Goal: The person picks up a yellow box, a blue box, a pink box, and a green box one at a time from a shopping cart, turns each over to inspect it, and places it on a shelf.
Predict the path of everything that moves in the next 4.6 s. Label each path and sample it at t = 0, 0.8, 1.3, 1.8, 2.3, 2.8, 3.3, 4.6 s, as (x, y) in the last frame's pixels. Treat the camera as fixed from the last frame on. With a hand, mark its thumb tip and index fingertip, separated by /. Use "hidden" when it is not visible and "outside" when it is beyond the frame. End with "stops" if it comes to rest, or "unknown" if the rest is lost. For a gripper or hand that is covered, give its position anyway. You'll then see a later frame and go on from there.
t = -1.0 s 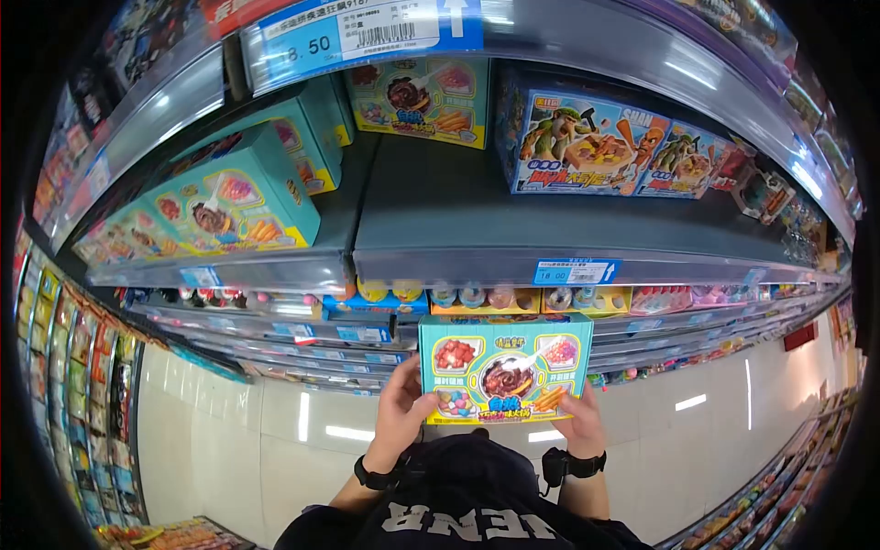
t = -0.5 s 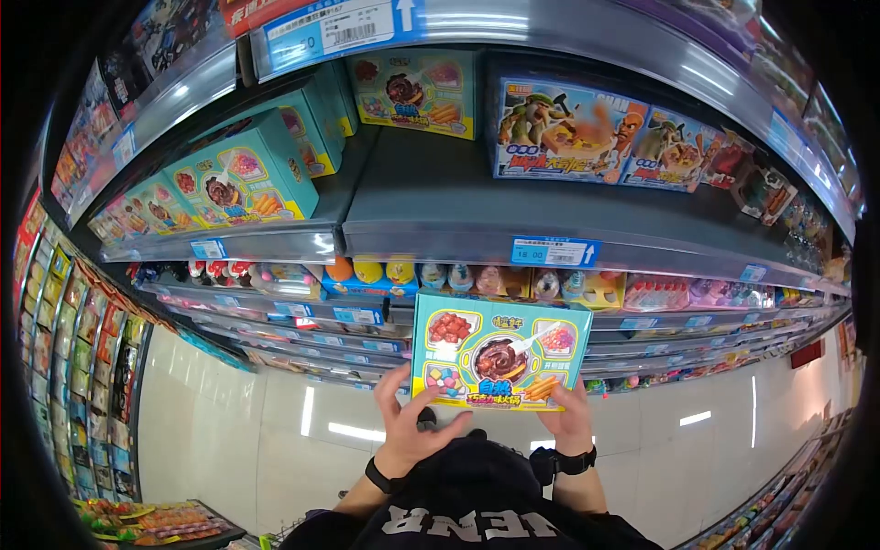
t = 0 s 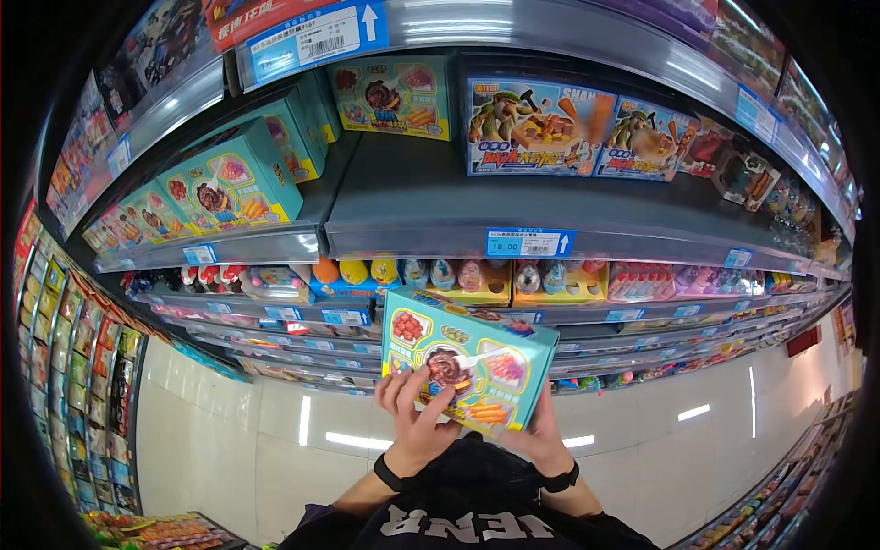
teal-green candy kit box: (465, 363) (479, 360) (481, 358) (448, 354) (481, 356) (465, 365) (472, 381) (486, 398)
left hand: (455, 404)/(448, 388) (460, 409)/(456, 377) (469, 407)/(462, 382) (435, 396)/(412, 359) (402, 371)/(392, 333) (398, 375)/(383, 341) (395, 400)/(382, 343) (405, 373)/(411, 357)
right hand: (500, 432)/(525, 362) (525, 400)/(528, 367) (515, 431)/(532, 362) (516, 382)/(551, 340) (532, 383)/(553, 335) (539, 391)/(541, 348) (551, 400)/(555, 349) (532, 407)/(537, 372)

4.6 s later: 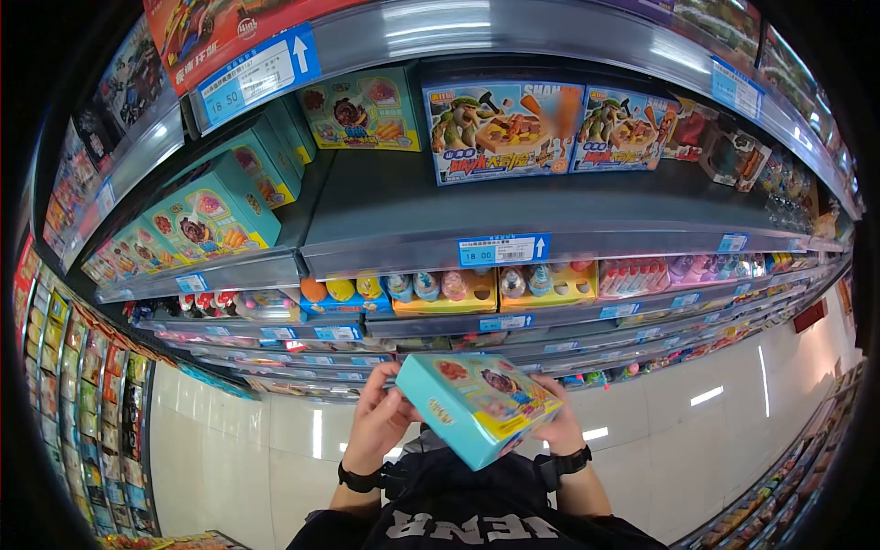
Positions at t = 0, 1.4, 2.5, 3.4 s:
teal-green candy kit box: (478, 406) (446, 394) (303, 180) (348, 171)
left hand: (392, 386)/(398, 370) (400, 391)/(413, 363) (259, 286)/(239, 239) (288, 299)/(264, 267)
right hand: (528, 411)/(531, 375) (512, 443)/(497, 378) (379, 219)/(420, 170) (394, 193)/(424, 163)

